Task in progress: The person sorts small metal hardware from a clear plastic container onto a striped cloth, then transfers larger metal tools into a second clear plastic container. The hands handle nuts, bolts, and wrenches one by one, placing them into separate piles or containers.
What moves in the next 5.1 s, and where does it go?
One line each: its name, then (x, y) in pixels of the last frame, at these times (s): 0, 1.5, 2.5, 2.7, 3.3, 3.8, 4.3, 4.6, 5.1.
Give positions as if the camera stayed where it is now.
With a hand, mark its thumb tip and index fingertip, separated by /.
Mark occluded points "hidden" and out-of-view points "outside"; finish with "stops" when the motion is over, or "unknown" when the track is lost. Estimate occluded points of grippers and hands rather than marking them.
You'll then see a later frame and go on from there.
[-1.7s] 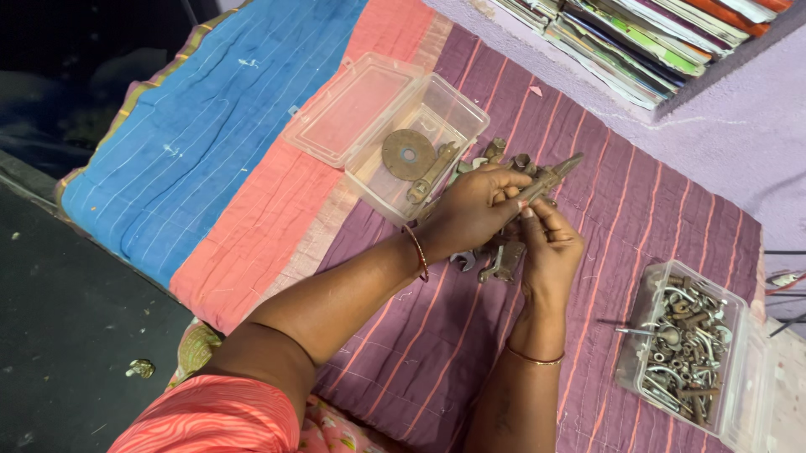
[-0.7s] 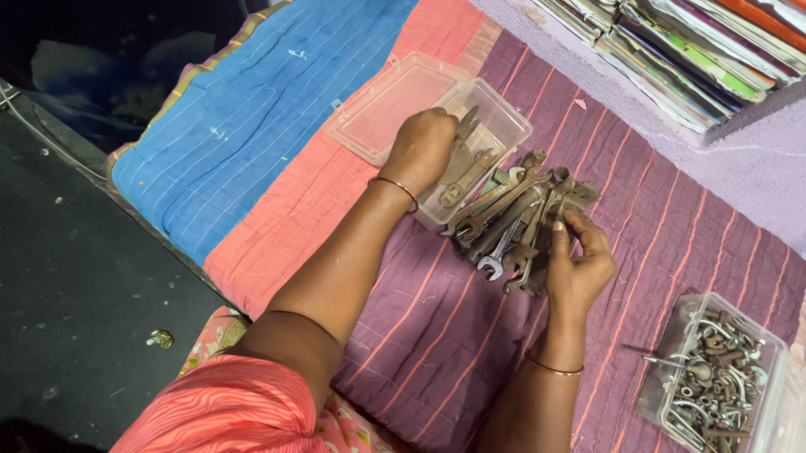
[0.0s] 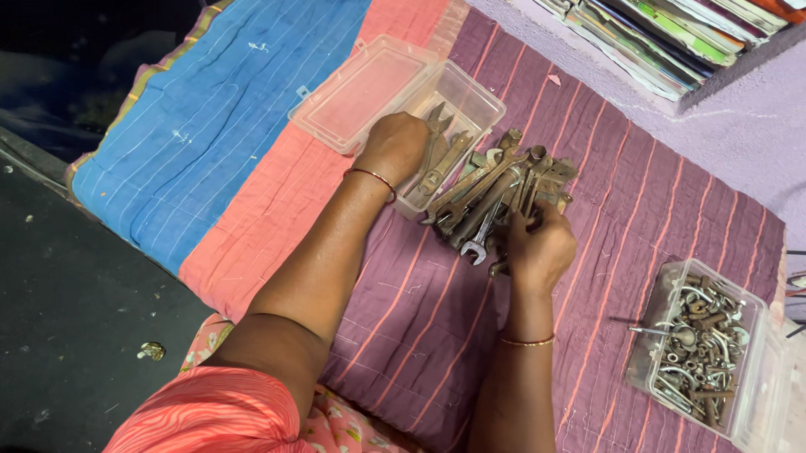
rusty bent metal bracket: hidden hidden (476, 119) (494, 141) (517, 200) (515, 202) (513, 204) (511, 202) (506, 198)
rusty bent metal bracket: hidden (533, 227) (533, 227) (536, 229) (568, 230) (535, 205) (523, 199) (521, 192) (509, 194)
left hand: (414, 142)/(413, 144) (482, 175)/(463, 156) (472, 106)/(484, 101) (489, 129)/(506, 125) (522, 142)/(534, 164) (547, 166)/(562, 180) (531, 153)/(551, 181) (533, 151)/(560, 179) (515, 133)/(528, 157)
right hand: (517, 213)/(539, 202) (454, 204)/(494, 177) (542, 227)/(557, 225) (532, 237)/(546, 234) (571, 233)/(580, 222) (531, 212)/(544, 197) (498, 238)/(546, 203) (514, 207)/(565, 172) (547, 216)/(576, 211)

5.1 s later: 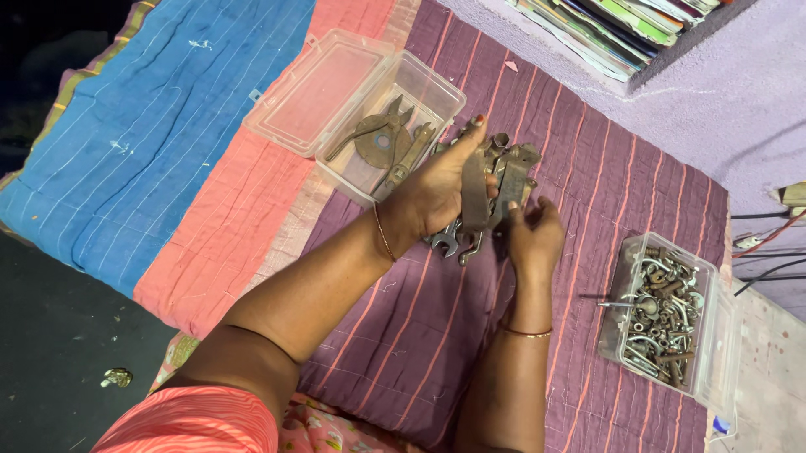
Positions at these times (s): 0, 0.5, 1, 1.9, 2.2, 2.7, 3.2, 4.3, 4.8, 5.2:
rusty bent metal bracket: (474, 191) (463, 180) (479, 193) (467, 182) (458, 172) (466, 173) hidden hidden hidden hidden
rusty bent metal bracket: (476, 193) (472, 178) (496, 190) (473, 178) (461, 171) (467, 171) hidden hidden hidden hidden
dark bent metal bracket: (510, 189) (515, 199) (525, 169) (478, 163) (462, 154) (472, 160) (466, 120) (389, 108) (392, 112) (406, 132)
left hand: (477, 124)/(491, 148) (489, 168)/(490, 165) (504, 200)/(521, 178) (497, 175)/(503, 164) (486, 164)/(492, 163) (485, 148)/(495, 149) (464, 139)/(480, 105) (381, 128)/(382, 124) (379, 126)/(378, 116) (383, 144)/(386, 136)
right hand: (513, 204)/(541, 196) (524, 208)/(523, 201) (519, 198)/(534, 174) (499, 207)/(487, 190) (485, 213)/(499, 179) (472, 222)/(491, 204) (481, 207)/(507, 181) (497, 210)/(514, 187) stops

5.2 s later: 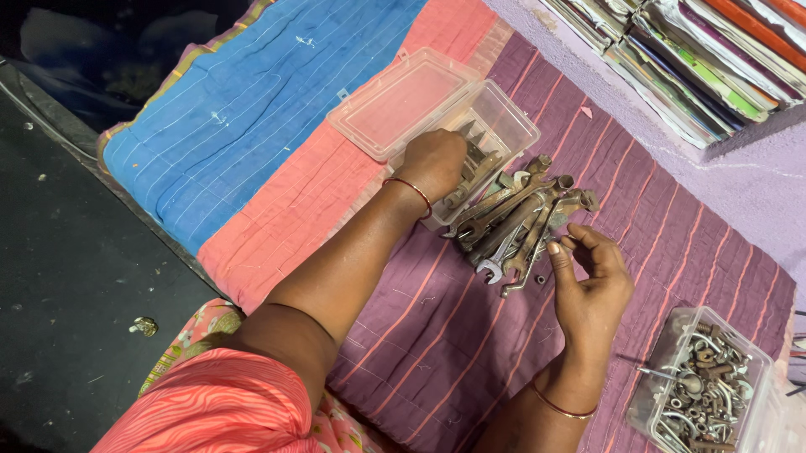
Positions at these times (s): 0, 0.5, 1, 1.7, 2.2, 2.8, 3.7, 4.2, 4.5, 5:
dark bent metal bracket: (474, 157) (463, 159) (451, 161) stops
long steel ring spanner: (538, 243) (538, 243) (541, 244) (553, 238) (532, 186) (486, 161) (482, 176) (463, 134) (457, 138) (451, 144)
left hand: (449, 164)/(452, 158) (499, 160)/(497, 129) (534, 246)/(537, 239) (548, 232)/(547, 222) (535, 183)/(546, 179) (492, 160)/(506, 144) (483, 178)/(496, 166) (455, 146)/(465, 130) (452, 132)/(460, 121) (439, 155)/(441, 154)
right hand: (553, 245)/(573, 228) (584, 245)/(589, 236) (528, 259)/(542, 247) (546, 256)/(550, 239) (536, 247)/(555, 220) (545, 248)/(567, 227) (540, 250)/(557, 230) (539, 251)/(557, 230) (537, 250)/(556, 229) (530, 252)/(548, 231)

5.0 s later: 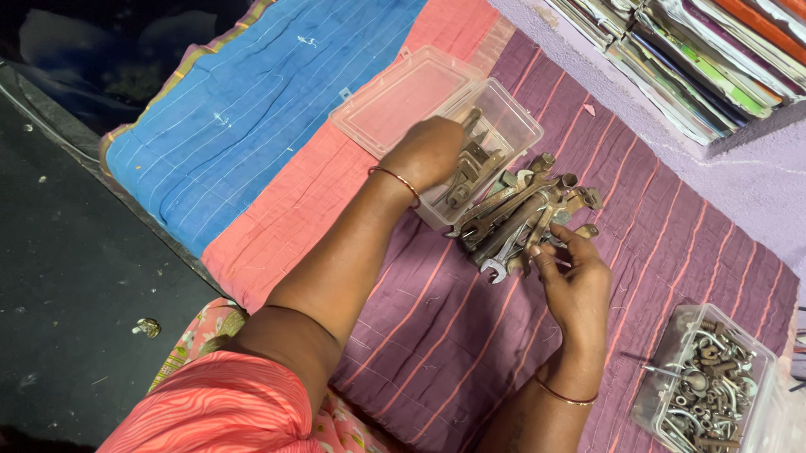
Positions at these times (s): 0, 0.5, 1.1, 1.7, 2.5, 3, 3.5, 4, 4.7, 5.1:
thin rusty flat tool: (539, 228) (539, 228) (541, 222) (521, 138) hidden hidden hidden hidden hidden hidden
dark tubular socket wrench: (506, 228) (506, 228) (506, 228) (506, 228) (506, 228) (529, 214) (531, 226) (549, 250) (467, 128) (465, 152)
left hand: (443, 154)/(444, 153) (491, 161)/(490, 153) (515, 219)/(520, 210) (487, 162)/(508, 140) (506, 176)/(507, 170) (517, 239)/(521, 212) (533, 228)/(534, 224) (555, 256)/(562, 255) (472, 148)/(476, 117) (471, 135)/(471, 122)
right hand: (535, 250)/(552, 229) (531, 251)/(541, 232) (531, 253)/(547, 234) (533, 252)/(548, 232) (530, 251)/(545, 231) (539, 254)/(548, 235) (557, 244)/(571, 231) (597, 243)/(609, 228) (571, 236)/(569, 221) (571, 232)/(565, 220)

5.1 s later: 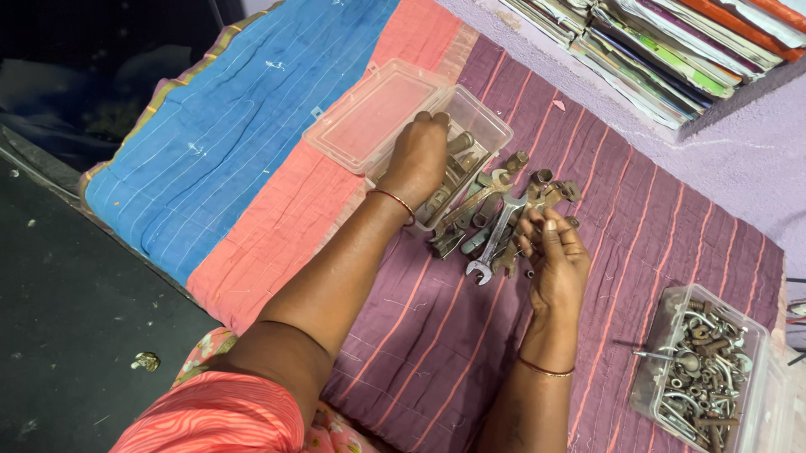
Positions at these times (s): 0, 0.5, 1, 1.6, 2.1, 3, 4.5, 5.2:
rusty open-ended spanner: (470, 204) (470, 204) (470, 204) (457, 208) (461, 214) (515, 237) hidden hidden
left hand: (444, 136)/(444, 123) (537, 213)/(548, 194) (519, 241)/(524, 227) (504, 233)/(509, 196) (505, 211)/(502, 191) (511, 228)/(504, 197) (517, 213)/(514, 205) (516, 208)/(513, 204)
right hand: (553, 221)/(546, 210) (598, 235)/(581, 216) (576, 245)/(560, 222) (575, 240)/(583, 233) (561, 239)/(570, 230) (557, 239)/(564, 230) (527, 254)/(539, 243) (555, 258)/(561, 251)

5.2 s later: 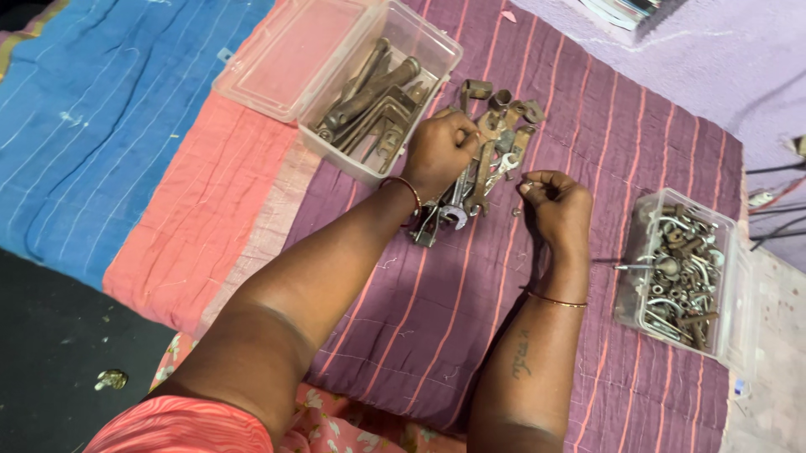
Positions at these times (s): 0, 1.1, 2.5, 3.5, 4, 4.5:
thin steel bolt: hidden hidden hidden (521, 176) (513, 162) (507, 155)
left hand: (476, 138)/(473, 134) (472, 140)/(466, 139) (468, 142)/(464, 142) (476, 140)/(470, 137) (500, 156)/(500, 147) (487, 158)/(494, 145)
right hand: (524, 188)/(529, 179) (518, 212)/(519, 209) (712, 284)/(731, 271) (536, 175)/(535, 176) (531, 161)/(534, 150) (530, 161)/(535, 148)

